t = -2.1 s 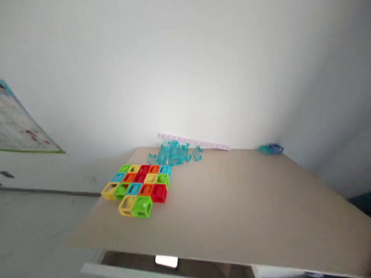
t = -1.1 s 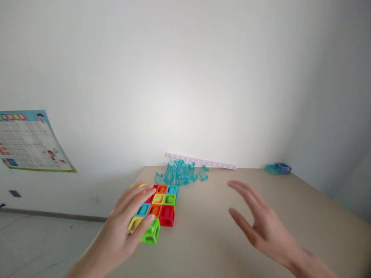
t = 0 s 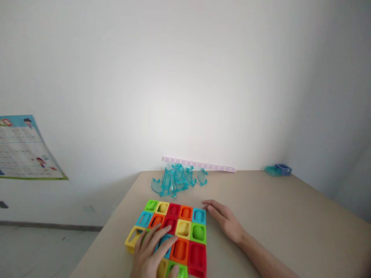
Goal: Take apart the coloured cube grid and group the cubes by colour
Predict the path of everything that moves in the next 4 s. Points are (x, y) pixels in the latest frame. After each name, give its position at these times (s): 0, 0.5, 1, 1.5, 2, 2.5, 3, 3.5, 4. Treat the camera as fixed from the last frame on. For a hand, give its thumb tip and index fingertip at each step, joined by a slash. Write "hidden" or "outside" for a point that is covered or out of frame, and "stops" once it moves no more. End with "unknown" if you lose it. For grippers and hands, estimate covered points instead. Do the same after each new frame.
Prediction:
red cube: (174, 210) (201, 200) (200, 200) (197, 194) (184, 185) (187, 189) (185, 189) (188, 193) (188, 188)
red cube: (170, 225) (201, 213) (200, 216) (200, 216) (199, 215) (200, 215) (203, 195) stops
red cube: (197, 259) (236, 238) (234, 242) stops
orange cube: (186, 212) (213, 202) hidden hidden hidden hidden hidden hidden hidden
orange cube: (157, 222) (189, 211) (185, 210) stops
orange cube: (180, 251) (218, 232) (215, 233) stops
green cube: (151, 205) (181, 199) hidden hidden hidden hidden hidden hidden hidden
yellow cube: (162, 208) (190, 199) (187, 201) (187, 201) (187, 201) (187, 201) (187, 201) hidden hidden
blue cube: (199, 215) (225, 201) (220, 195) stops
blue cube: (144, 219) (180, 214) (178, 213) (176, 212) stops
yellow cube: (183, 229) (215, 215) (212, 219) stops
green cube: (198, 232) (229, 217) hidden hidden hidden hidden hidden hidden hidden
yellow cube: (134, 239) (173, 230) (170, 233) stops
blue cube: (164, 246) (203, 229) (200, 231) stops
yellow cube: (162, 268) (205, 252) (201, 247) stops
green cube: (178, 271) (223, 255) (218, 247) stops
left hand: (172, 263)/(176, 238) (191, 201)/(194, 195) (191, 206)/(196, 196) (194, 207)/(194, 190) (183, 192)/(182, 191) (187, 198)/(180, 197) (185, 195)/(180, 195) (191, 207)/(193, 191) (190, 200)/(194, 194)
right hand: (209, 207)/(203, 206) (223, 202)/(216, 198) (202, 203)/(200, 201) (198, 203)/(198, 202) (198, 218)/(199, 213) (200, 215)/(202, 213) (205, 200)/(210, 200) (201, 204)/(208, 192) (202, 203)/(203, 189)

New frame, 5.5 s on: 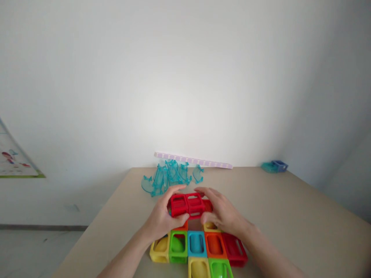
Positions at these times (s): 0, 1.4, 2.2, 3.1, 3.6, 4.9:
red cube: (179, 205) (179, 211) (177, 207) (172, 205) (172, 209) (174, 211)
red cube: (195, 205) (195, 209) (193, 203) (189, 203) (187, 209) (189, 210)
red cube: (235, 250) (237, 256) (213, 191) (206, 202) (203, 209) (206, 209)
left hand: (185, 216)/(183, 187) (188, 217)/(192, 202) (187, 213)/(186, 191) (181, 215)/(178, 195) (182, 220)/(183, 201) (182, 220)/(183, 206)
right hand: (199, 217)/(197, 192) (233, 262)/(236, 248) (215, 197)/(225, 203) (197, 216)/(204, 188) (192, 223)/(193, 204) (195, 222)/(196, 204)

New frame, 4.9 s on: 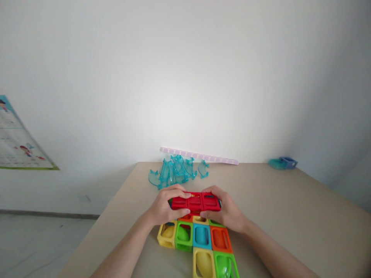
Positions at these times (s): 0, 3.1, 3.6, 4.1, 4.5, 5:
red cube: (180, 203) (248, 197) stops
red cube: (195, 202) (261, 196) stops
red cube: (211, 202) (275, 196) stops

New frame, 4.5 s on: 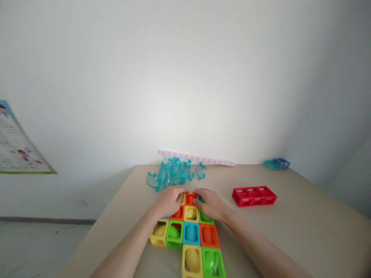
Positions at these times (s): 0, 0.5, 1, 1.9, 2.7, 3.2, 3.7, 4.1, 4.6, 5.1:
orange cube: (191, 198) (192, 196) (185, 187) (182, 183) (182, 185) (182, 184) (182, 184) (181, 184) (179, 181) (182, 185)
orange cube: (178, 213) (178, 213) (178, 213) (178, 213) (178, 213) (178, 213) (178, 212) (177, 215) (185, 197) (195, 189)
blue cube: (201, 199) (201, 199) (201, 199) (192, 200) hidden hidden (203, 198) stops
left hand: (183, 194)/(190, 195) (189, 203)/(190, 188) (183, 193)/(181, 180) (181, 187)/(178, 178) (181, 186)/(178, 179) (180, 185)/(178, 178) (179, 184)/(177, 178) (180, 184)/(177, 178) (176, 181)/(175, 176) (183, 194)/(178, 174)
right hand: (196, 200)/(193, 198) (196, 201)/(190, 193) (203, 197)/(201, 187) (195, 208)/(189, 204) (181, 216)/(185, 210) (186, 207)/(190, 204) (181, 214)/(183, 211) (180, 219)/(180, 212) (188, 205)/(190, 203) (194, 196)/(196, 197)

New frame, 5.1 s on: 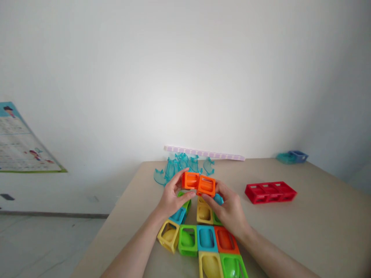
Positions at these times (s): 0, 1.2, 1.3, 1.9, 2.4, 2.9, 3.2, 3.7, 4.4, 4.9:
orange cube: (191, 181) (189, 187) (192, 189) (200, 188) (198, 191) (196, 192) (195, 194) (189, 192) (192, 195) (185, 190)
orange cube: (207, 186) (205, 192) (208, 195) (215, 196) (214, 198) (212, 198) (211, 200) (203, 189) (208, 195) (201, 186)
orange cube: (227, 240) (227, 240) (227, 240) (227, 240) (227, 240) (227, 240) (227, 240) (227, 240) (219, 234) (222, 218)
blue cube: (179, 215) (179, 215) (179, 215) (179, 215) (175, 217) (191, 215) (181, 217) stops
left hand: (194, 192)/(187, 171) (188, 183)/(196, 190) (191, 185)/(197, 191) (191, 233)/(184, 192) (178, 217)/(175, 206) (187, 224)/(192, 209) (189, 215)/(181, 183) (196, 198)/(190, 189) (200, 202)/(194, 192) (193, 191)/(189, 185)
right hand: (205, 194)/(208, 194) (207, 199)/(214, 188) (204, 201)/(212, 180) (204, 198)/(206, 185) (203, 199)/(206, 188) (201, 201)/(203, 188) (201, 205)/(201, 189) (217, 201)/(231, 207) (219, 236)/(226, 248) (229, 215)/(228, 224)

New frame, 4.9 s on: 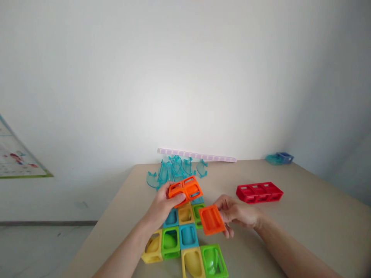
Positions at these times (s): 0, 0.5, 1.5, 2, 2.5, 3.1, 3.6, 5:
orange cube: (177, 193) (180, 195) (178, 200) (174, 200) (174, 199) (174, 202) (176, 201) (255, 212)
orange cube: (192, 188) (194, 204) (194, 198) (189, 200) (190, 200) (189, 200) (191, 200) hidden
orange cube: (212, 220) (216, 203) (211, 196) (205, 200) (206, 200) (205, 200) (207, 201) (301, 217)
left hand: (185, 194)/(181, 187) (185, 197)/(186, 192) (187, 212)/(186, 190) (183, 211)/(183, 191) (183, 211)/(183, 189) (184, 209)/(184, 199) (183, 211)/(185, 191) (185, 217)/(190, 206)
right hand: (219, 216)/(218, 226) (211, 193)/(216, 205) (205, 200)/(204, 186) (197, 210)/(199, 198) (196, 210)/(199, 190) (197, 211)/(200, 195) (201, 206)/(203, 193) (246, 196)/(255, 198)

